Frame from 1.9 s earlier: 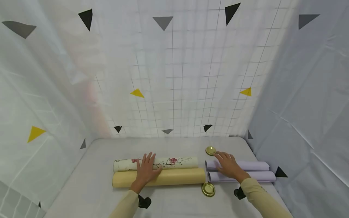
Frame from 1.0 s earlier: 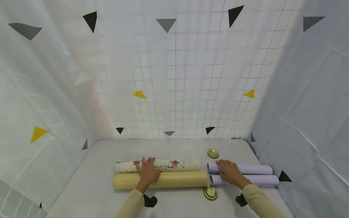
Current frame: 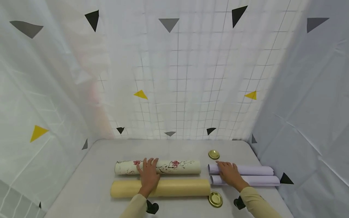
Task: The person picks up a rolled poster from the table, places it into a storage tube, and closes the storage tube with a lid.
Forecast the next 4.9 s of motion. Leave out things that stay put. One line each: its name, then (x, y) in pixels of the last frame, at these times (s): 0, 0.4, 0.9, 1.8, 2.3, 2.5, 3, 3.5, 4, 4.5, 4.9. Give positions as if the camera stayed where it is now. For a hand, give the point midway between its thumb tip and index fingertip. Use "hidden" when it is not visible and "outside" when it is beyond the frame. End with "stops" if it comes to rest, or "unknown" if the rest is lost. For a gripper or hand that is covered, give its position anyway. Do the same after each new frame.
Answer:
rolled lavender poster: (240, 170) (240, 170) (241, 168) (237, 167) (231, 166) (227, 166) (223, 165) (223, 164) (221, 164) (216, 161) (211, 161)
right hand: (221, 168) (222, 168) (222, 164) (217, 162) (209, 162) (208, 163) (206, 162) (217, 163) (219, 163) (213, 160) (210, 161)

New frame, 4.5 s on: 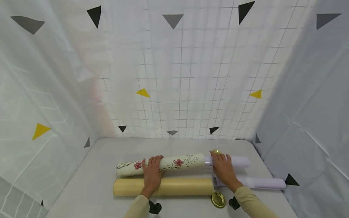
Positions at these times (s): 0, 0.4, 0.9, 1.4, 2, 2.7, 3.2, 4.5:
rolled lavender poster: (219, 161) (214, 161) (213, 161) (207, 161) (199, 161) (193, 160) (186, 162) hidden
right hand: (216, 160) (214, 161) (225, 162) (220, 162) (210, 162) (219, 160) (213, 160) (207, 160)

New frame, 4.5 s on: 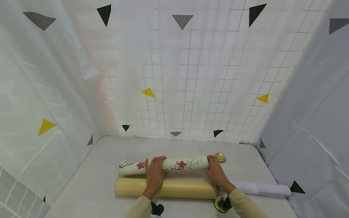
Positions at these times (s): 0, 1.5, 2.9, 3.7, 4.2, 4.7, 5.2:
round gold lid: (220, 157) (220, 156) (219, 159) (217, 164) (216, 166) (215, 165) (212, 165)
right hand: (210, 163) (218, 163) (220, 167) (222, 166) (221, 166) (218, 163) (215, 164)

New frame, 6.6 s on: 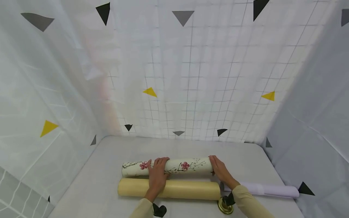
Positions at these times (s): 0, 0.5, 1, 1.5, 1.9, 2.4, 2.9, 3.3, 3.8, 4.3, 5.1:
right hand: (213, 158) (208, 157) (206, 156) (206, 156) (206, 155) (205, 155) (207, 155) (207, 157) (204, 162) (204, 163) (186, 186)

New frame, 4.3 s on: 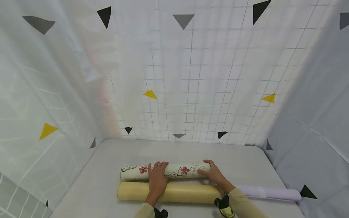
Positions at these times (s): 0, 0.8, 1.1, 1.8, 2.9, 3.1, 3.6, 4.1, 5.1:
left hand: (169, 170) (168, 168) (168, 168) (178, 177) (184, 192) stops
right hand: (205, 165) (187, 189) (186, 191) (186, 189) (207, 182) (216, 181) (231, 193) (227, 190) (221, 185)

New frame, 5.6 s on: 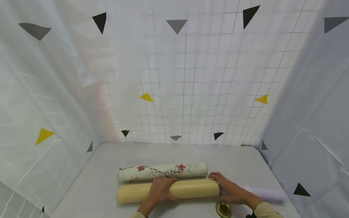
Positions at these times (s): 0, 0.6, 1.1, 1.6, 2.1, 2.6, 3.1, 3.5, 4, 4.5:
rolled lavender poster: (248, 192) (247, 192) (239, 189) (239, 190) (234, 190) (231, 191) (226, 190) (223, 191) (217, 192) (212, 192)
right hand: (217, 187) (225, 191) (221, 187) (224, 189) (224, 189) (223, 190) (227, 191) (223, 189) (228, 194) (225, 191)

